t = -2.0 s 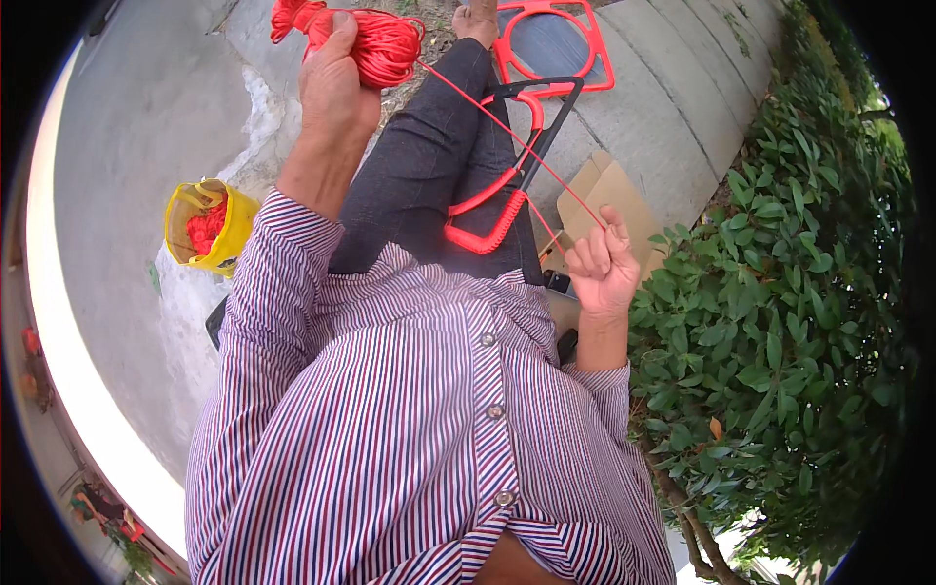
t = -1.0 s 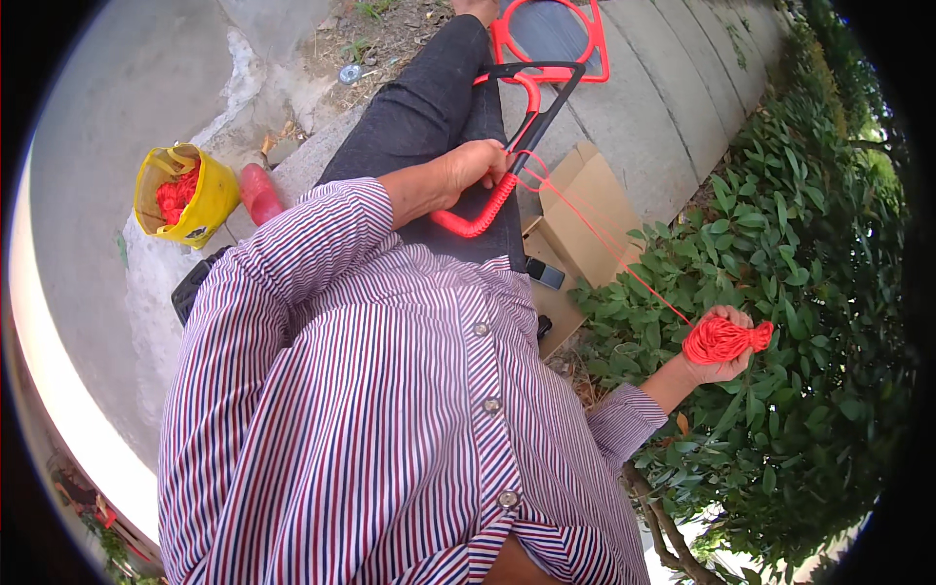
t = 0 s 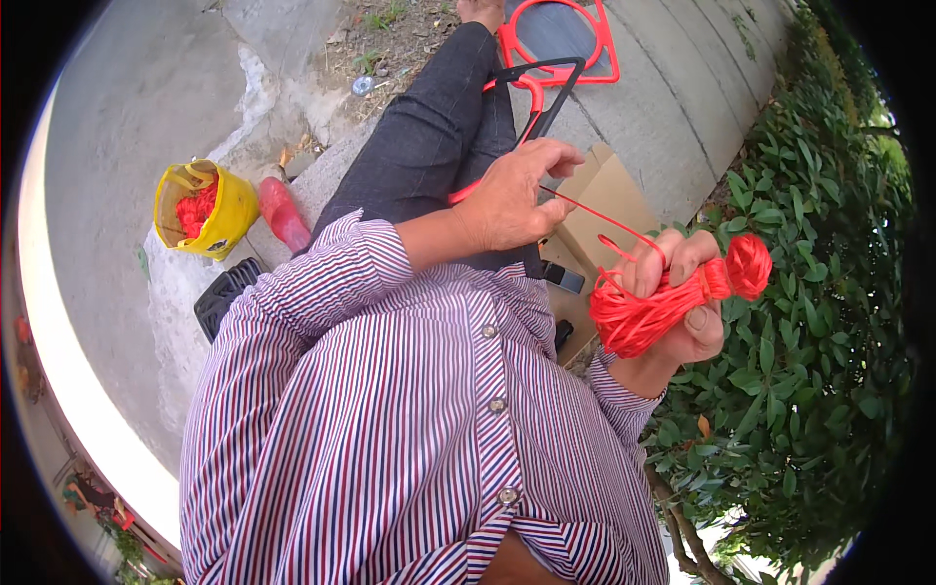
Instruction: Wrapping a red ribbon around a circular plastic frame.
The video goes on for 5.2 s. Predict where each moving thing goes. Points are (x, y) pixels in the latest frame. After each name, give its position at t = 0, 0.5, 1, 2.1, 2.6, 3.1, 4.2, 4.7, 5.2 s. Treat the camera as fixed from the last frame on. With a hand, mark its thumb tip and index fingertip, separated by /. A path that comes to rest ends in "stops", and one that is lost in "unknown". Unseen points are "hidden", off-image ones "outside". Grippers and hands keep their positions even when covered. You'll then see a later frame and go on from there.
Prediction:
red ribbon bundle: (665, 303) (513, 196) (754, 236) (484, 122) (516, 189) (701, 299) (541, 218) (550, 178) (723, 314)
left hand: (559, 176)/(560, 151) (487, 154)/(474, 153) (524, 149)/(519, 156) (468, 101)/(494, 71) (501, 189)/(506, 170) (518, 182)/(521, 177) (496, 142)/(485, 148) (547, 137)/(546, 143) (520, 157)/(518, 162)
right hand: (698, 316)/(677, 277) (503, 208)/(510, 184) (752, 250)/(749, 223) (610, 194)/(585, 189) (520, 210)/(531, 185) (740, 296)/(737, 281) (541, 230)/(540, 206) (520, 190)/(545, 151) (764, 305)/(744, 282)

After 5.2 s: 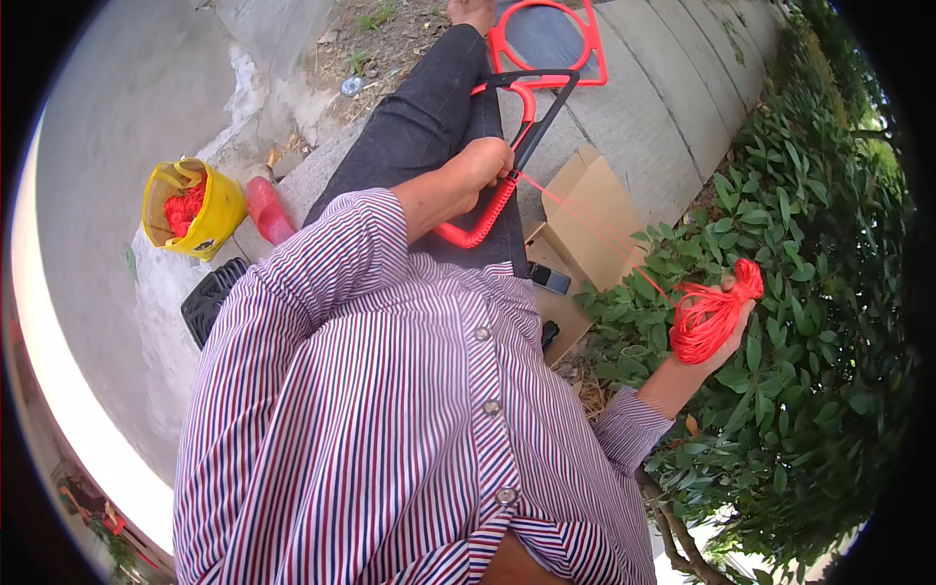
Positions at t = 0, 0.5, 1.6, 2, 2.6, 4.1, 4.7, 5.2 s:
red ribbon bundle: (711, 316) (551, 262) (605, 170) (649, 406) (533, 222) (544, 224) (566, 224) (449, 95)
left hand: (509, 158)/(507, 163) (560, 283)/(562, 247) (505, 170)/(510, 166) (510, 175)/(512, 173) (477, 158)/(464, 159) (503, 175)/(509, 172) (577, 267)/(576, 222) (452, 87)/(465, 69)
right hand: (752, 307)/(732, 284) (593, 243)/(551, 217) (637, 191)/(636, 170) (730, 391)/(690, 328) (532, 231)/(527, 205) (546, 190)/(548, 187) (592, 218)/(576, 159) (570, 204)/(558, 187)

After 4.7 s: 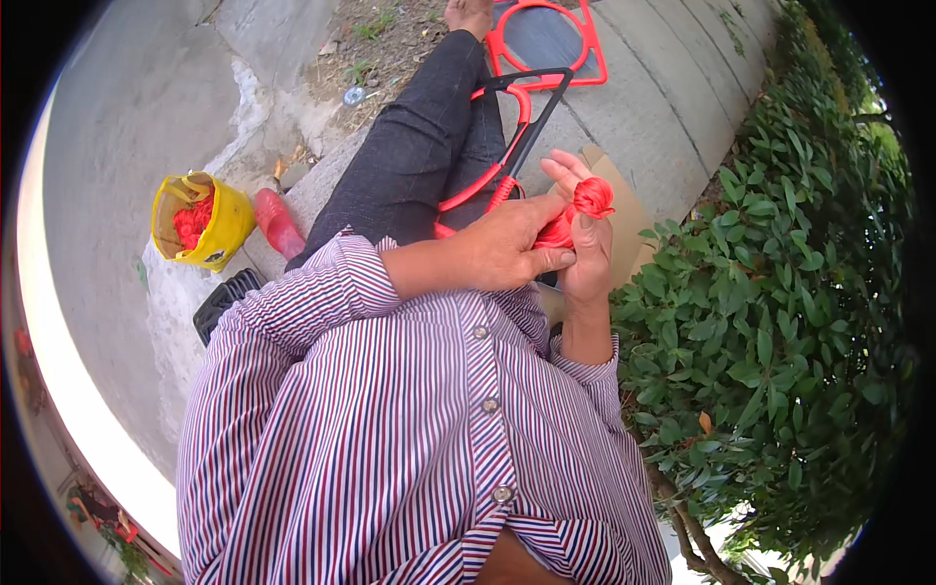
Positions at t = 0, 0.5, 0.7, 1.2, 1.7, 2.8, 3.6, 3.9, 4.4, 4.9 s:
red ribbon bundle: (566, 222) (443, 101) (458, 208) (581, 175) (636, 274) (525, 245) (765, 312) (531, 216) (501, 190) (687, 223)
left hand: (579, 265)/(576, 220) (444, 93)/(456, 74) (440, 199)/(440, 185) (485, 166)/(489, 150) (503, 185)/(505, 183) (513, 171)/(513, 177) (528, 251)/(557, 239) (482, 139)/(472, 148) (485, 141)/(468, 134) (505, 170)/(505, 162)
right hand: (589, 214)/(572, 156) (571, 201)/(558, 186) (505, 210)/(500, 196) (616, 198)/(612, 172) (655, 233)/(652, 209) (505, 188)/(502, 193) (803, 348)/(841, 297) (541, 231)/(528, 204) (510, 192)/(514, 172) (722, 222)/(714, 199)

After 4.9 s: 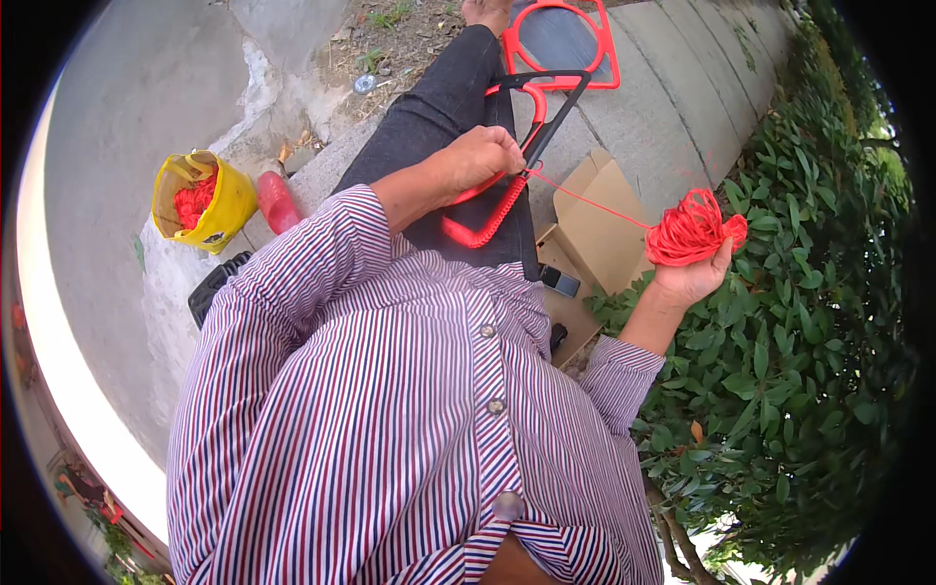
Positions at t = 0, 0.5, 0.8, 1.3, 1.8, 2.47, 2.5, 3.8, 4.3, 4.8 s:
red ribbon bundle: (693, 234) (565, 220) (561, 263) (565, 217) (474, 166) (625, 185) (626, 203) (696, 316) (500, 199) (549, 183)
left hand: (519, 167)/(519, 159) (515, 175)/(519, 176) (522, 170)/(517, 178) (587, 205)/(592, 190) (462, 162)/(493, 148) (512, 164)/(517, 158) (515, 166)/(520, 163) (567, 202)/(574, 183) (485, 176)/(481, 183) (559, 159)/(549, 144)
right hand: (728, 236)/(721, 213) (572, 194)/(575, 186) (565, 239)/(570, 225) (617, 216)/(573, 175) (567, 200)/(562, 190) (652, 216)/(655, 196) (676, 223)/(679, 203) (749, 315)/(750, 259) (495, 216)/(503, 191) (524, 191)/(545, 151)

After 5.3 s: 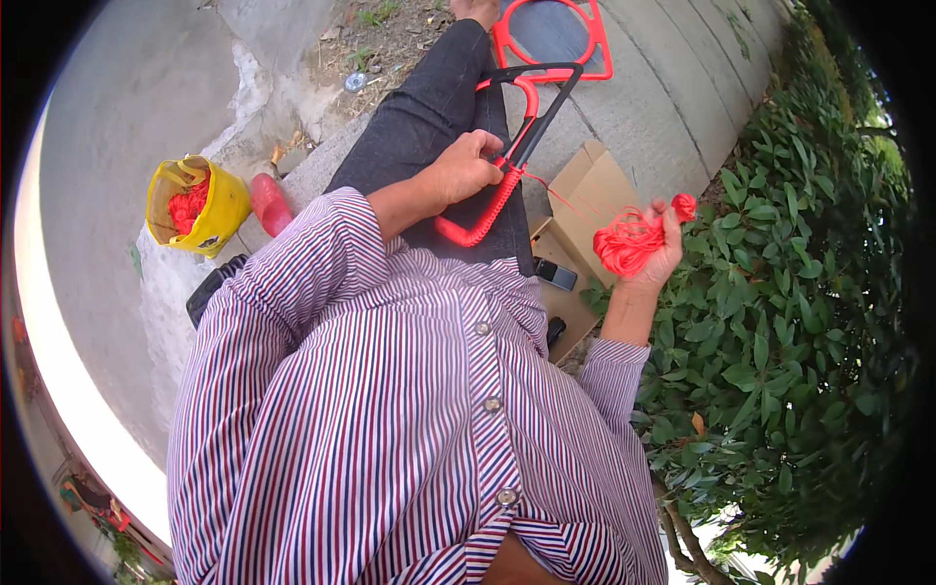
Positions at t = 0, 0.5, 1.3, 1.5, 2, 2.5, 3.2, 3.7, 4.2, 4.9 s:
red ribbon bundle: (636, 241) (550, 242) (550, 266) (549, 264) (560, 267) (616, 254) (534, 255) (622, 261) (432, 167) (440, 226)
black plastic frame with inner ring, partly wrapped in red: (506, 154) (502, 152) (588, 155) (579, 136) (338, 149) (344, 151) (354, 159) stops
left hand: (501, 175)/(501, 151) (506, 162)/(500, 172) (529, 292)/(539, 260) (527, 296)/(535, 262) (445, 189)/(437, 188) (446, 191)/(444, 192) (443, 185)/(448, 198) (441, 166)/(442, 184) (426, 155)/(440, 168) (427, 228)/(453, 195)
right hand: (669, 213)/(655, 203) (545, 217)/(551, 211) (537, 252)/(540, 240) (541, 251)/(543, 238) (562, 247)/(559, 239) (644, 237)/(634, 225) (557, 215)/(541, 209) (653, 254)/(647, 238) (456, 222)/(455, 177) (466, 250)/(460, 243)

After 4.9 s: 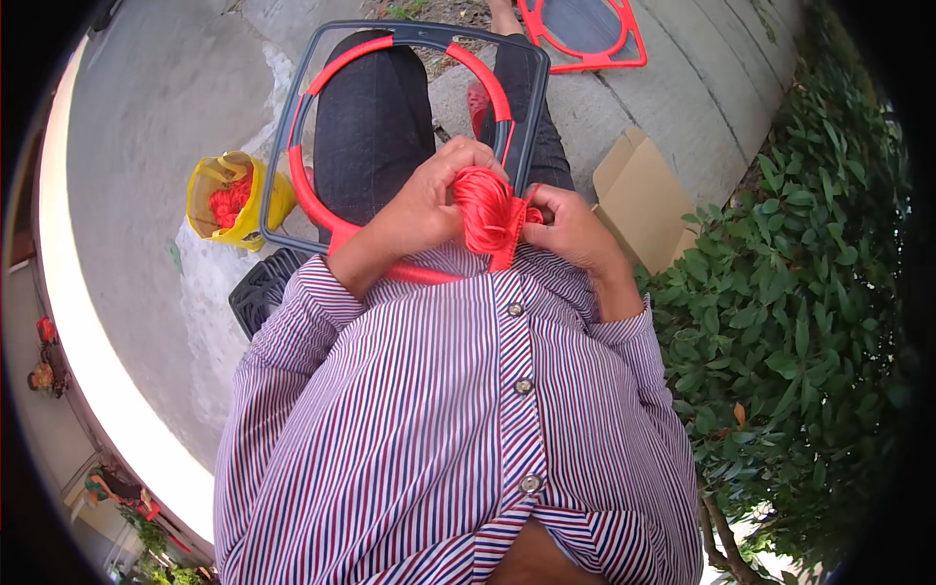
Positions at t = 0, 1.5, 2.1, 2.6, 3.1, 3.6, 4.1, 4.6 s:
red ribbon bundle: (490, 209) (666, 200) (600, 221) (763, 275) (537, 250) (472, 192) (469, 182) (647, 147)
left hand: (478, 211)/(503, 178) (512, 199)/(494, 197) (513, 186)/(499, 194) (482, 177)/(483, 179) (477, 229)/(503, 165) (462, 187)/(471, 160) (475, 187)/(477, 161) (473, 183)/(473, 166)
right hand: (515, 234)/(508, 227) (747, 197)/(713, 171) (590, 197)/(596, 183) (773, 268)/(770, 255) (512, 241)/(495, 192) (574, 158)/(571, 120) (475, 206)/(490, 180) (705, 162)/(683, 144)

